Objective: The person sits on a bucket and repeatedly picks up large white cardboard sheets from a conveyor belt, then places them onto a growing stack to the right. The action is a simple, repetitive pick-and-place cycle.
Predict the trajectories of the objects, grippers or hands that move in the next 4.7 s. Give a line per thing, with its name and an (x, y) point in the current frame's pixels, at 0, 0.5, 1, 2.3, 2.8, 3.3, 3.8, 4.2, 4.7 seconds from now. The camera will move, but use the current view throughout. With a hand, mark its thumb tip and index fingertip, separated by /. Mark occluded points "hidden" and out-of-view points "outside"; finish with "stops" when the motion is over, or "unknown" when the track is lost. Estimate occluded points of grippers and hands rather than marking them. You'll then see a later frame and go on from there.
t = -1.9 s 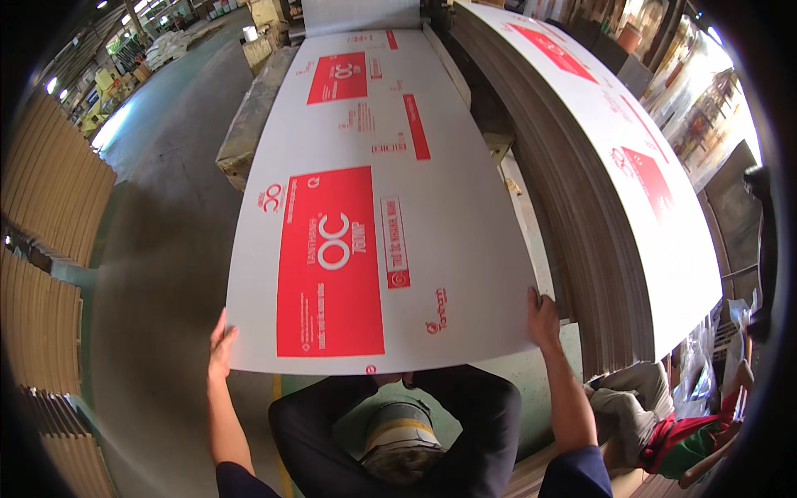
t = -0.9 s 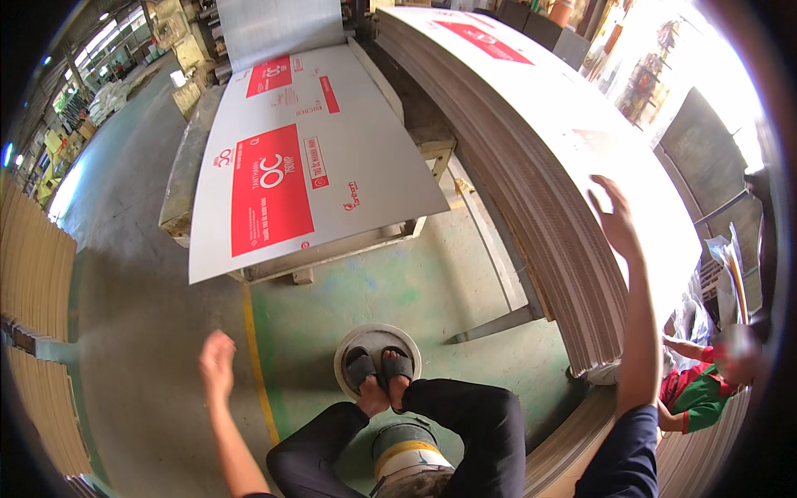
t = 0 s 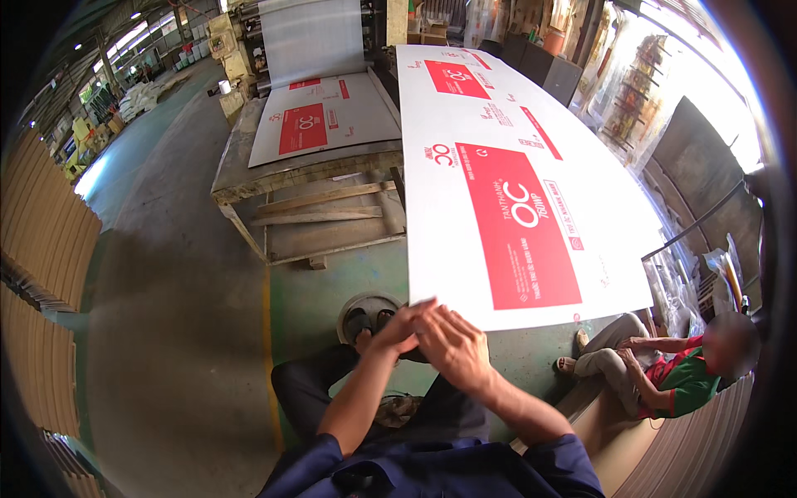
white cardboard sheet with red print: (498, 137) (450, 181) (320, 208) (328, 176) (330, 142) (308, 93) stops
white cardboard sheet with red print: hidden (525, 123) (525, 123) (525, 123) (525, 123) (525, 123) (523, 120) (513, 129) (467, 172)
left hand: (431, 299)/(445, 302) (278, 397)/(284, 386) (222, 419)/(202, 389) (240, 366)/(230, 355) (222, 309)/(213, 302) (212, 285)/(218, 288) (366, 370)/(367, 365) (441, 327)/(451, 321) (336, 372)/(340, 364)
right hand: (424, 340)/(418, 312) (598, 382)/(592, 392) (495, 339)/(508, 354) (498, 298)/(501, 316) (478, 247)/(481, 269) (444, 204)/(455, 193) (553, 295)/(554, 272) (501, 310)/(496, 285) (605, 381)/(621, 378)

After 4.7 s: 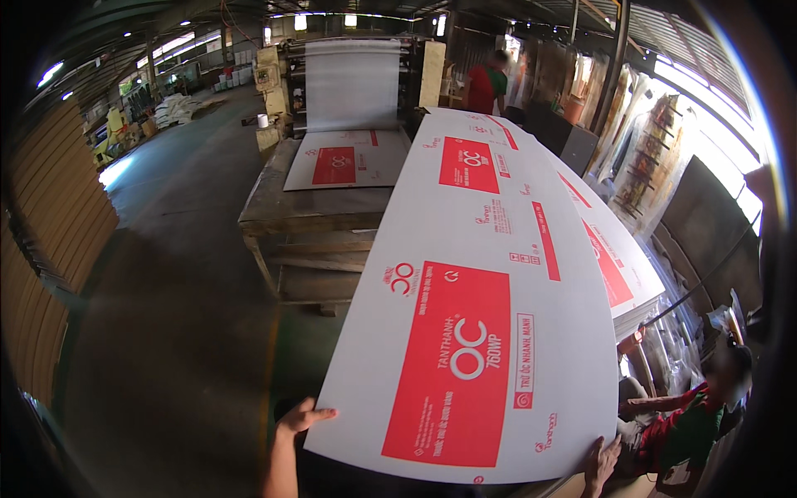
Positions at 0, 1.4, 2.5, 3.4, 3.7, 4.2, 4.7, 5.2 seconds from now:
white cardboard sheet with red print: (479, 237) (354, 277) (355, 211) (348, 158) stops
white cardboard sheet with red print: (598, 230) (598, 230) (598, 230) (598, 230) (545, 188) (544, 189) (505, 221) (381, 244)
left hand: (334, 411)/(338, 406) (222, 471)/(216, 459) (221, 327)/(219, 323) (354, 431)/(358, 426) (365, 430)/(368, 425) (395, 432)/(396, 425) (423, 351)/(427, 353) (265, 418)/(257, 404)
right hand: (600, 437)/(616, 434) (515, 440)/(527, 438) (474, 305)/(483, 317) (586, 333)/(602, 312) (591, 326)/(604, 305) (609, 334)/(606, 306) (512, 396)/(522, 362) (536, 412)/(559, 407)

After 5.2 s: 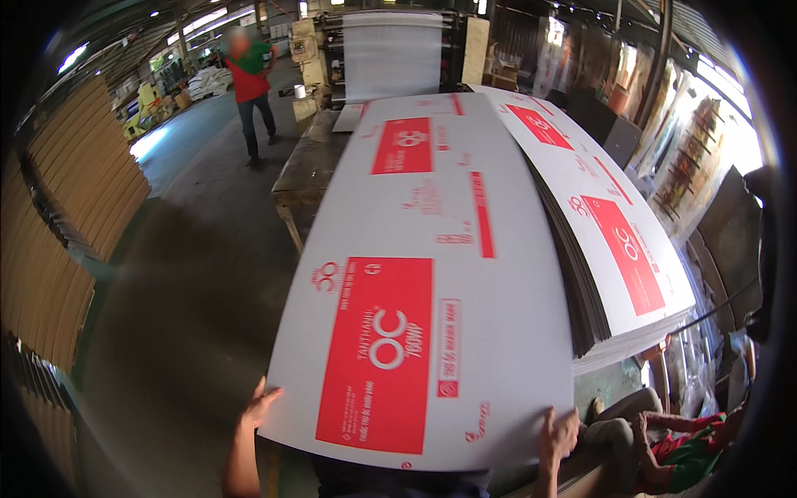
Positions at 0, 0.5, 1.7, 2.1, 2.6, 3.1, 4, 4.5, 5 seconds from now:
white cardboard sheet with red print: (417, 224) (386, 246) (397, 184) (399, 150) stops
white cardboard sheet with red print: (583, 174) (583, 174) (583, 174) (583, 174) (574, 184) (571, 190) (444, 209) (422, 228) (408, 202)
left hand: (283, 391)/(277, 376) (260, 417)/(250, 394) (255, 282)/(249, 269) (279, 270)/(275, 257) (386, 410)/(390, 401) (502, 320)/(514, 328) (258, 403)/(253, 385) (257, 442)/(246, 421) (257, 398)/(247, 381)
right hand: (553, 414)/(576, 411) (518, 417)/(535, 414) (498, 286)/(510, 303) (530, 247)/(538, 239) (568, 356)/(598, 333) (532, 352)/(531, 342) (569, 408)/(566, 410) (556, 416)/(559, 404) (542, 390)/(546, 376)

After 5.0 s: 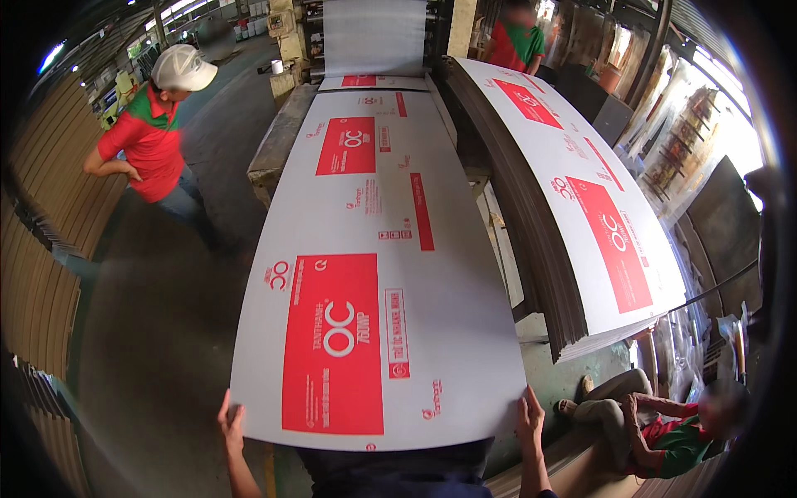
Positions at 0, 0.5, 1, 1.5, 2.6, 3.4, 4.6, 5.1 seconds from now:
white cardboard sheet with red print: (374, 218) (366, 178) (361, 186) (358, 169) (358, 127) (358, 127) (358, 127) hidden
white cardboard sheet with red print: (575, 159) (575, 159) (575, 159) (575, 159) (552, 194) (394, 232) (351, 226) (350, 228)
left hand: (241, 408)/(230, 391) (253, 329)/(245, 316) (238, 307)/(230, 295) (212, 252)/(207, 258) (452, 380)/(460, 383) (246, 416)/(244, 402) (242, 381)/(233, 361) (244, 344)/(237, 328)
right hand: (523, 398)/(529, 382) (504, 317)/(508, 308) (501, 297)/(504, 289) (483, 241)/(500, 240) (461, 412)/(467, 392) (519, 443)/(544, 436) (505, 377)/(516, 361) (500, 336)/(505, 328)

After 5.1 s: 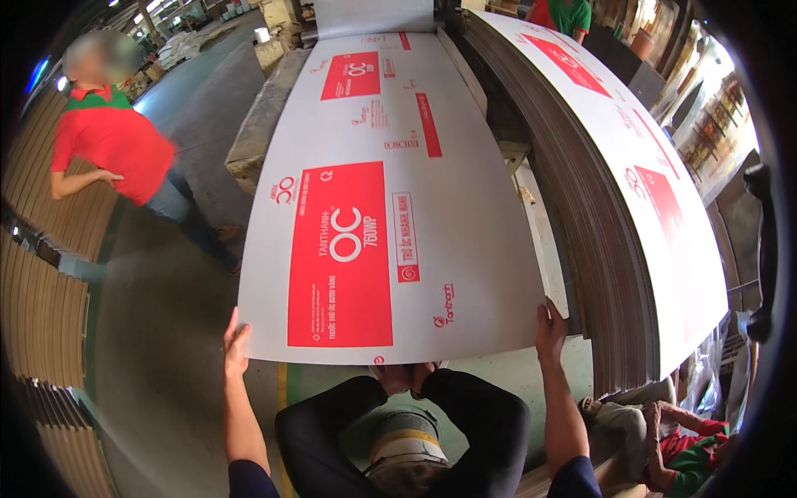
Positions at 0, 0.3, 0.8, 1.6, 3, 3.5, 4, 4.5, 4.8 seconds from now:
white cardboard sheet with red print: (380, 156) (400, 151) outside outside outside outside hidden hidden hidden
white cardboard sheet with red print: (623, 137) (623, 137) (623, 137) (637, 141) (379, 230) (385, 244) (405, 147) (400, 135) (389, 119)
left hand: (247, 327)/(238, 308) (235, 297)/(226, 281) (208, 253)/(213, 258) (449, 388)/(455, 377) (240, 440)/(229, 421) (239, 434)/(229, 422) (245, 346)/(237, 334) (232, 306)/(225, 298) (221, 260)/(215, 259)
right hand: (540, 307)/(544, 297) (538, 274)/(542, 266) (527, 190)/(550, 182) (602, 348)/(610, 323) (540, 399)/(547, 405) (543, 422)/(554, 411) (545, 321)/(551, 317) (535, 281)/(540, 283) (525, 240)/(531, 249)

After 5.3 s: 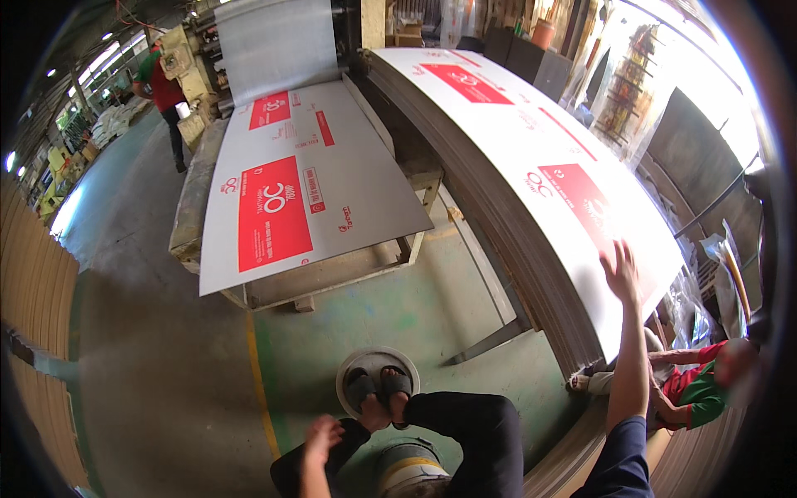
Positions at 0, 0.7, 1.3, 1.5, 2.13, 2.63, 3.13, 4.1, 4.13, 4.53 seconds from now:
white cardboard sheet with red print: (529, 137) (535, 166) (490, 193) (440, 231) (289, 318) (317, 299) (305, 238) (287, 168) stops
left hand: (326, 418)/(331, 417) (417, 395)/(427, 391) (334, 413)/(335, 418) (273, 462)/(275, 457) outside/(232, 490) (250, 486)/(238, 469) (228, 421)/(219, 405) (196, 350)/(203, 351) (209, 358)/(221, 358) (378, 431)/(381, 425)
right hand: (596, 259)/(605, 241) (502, 369)/(499, 359) (618, 368)/(628, 368) (586, 405)/(600, 404) (512, 417)/(530, 405) (521, 405)/(539, 400) (493, 333)/(506, 337) (453, 233)/(467, 223) (455, 237)/(465, 220) (590, 335)/(591, 313)

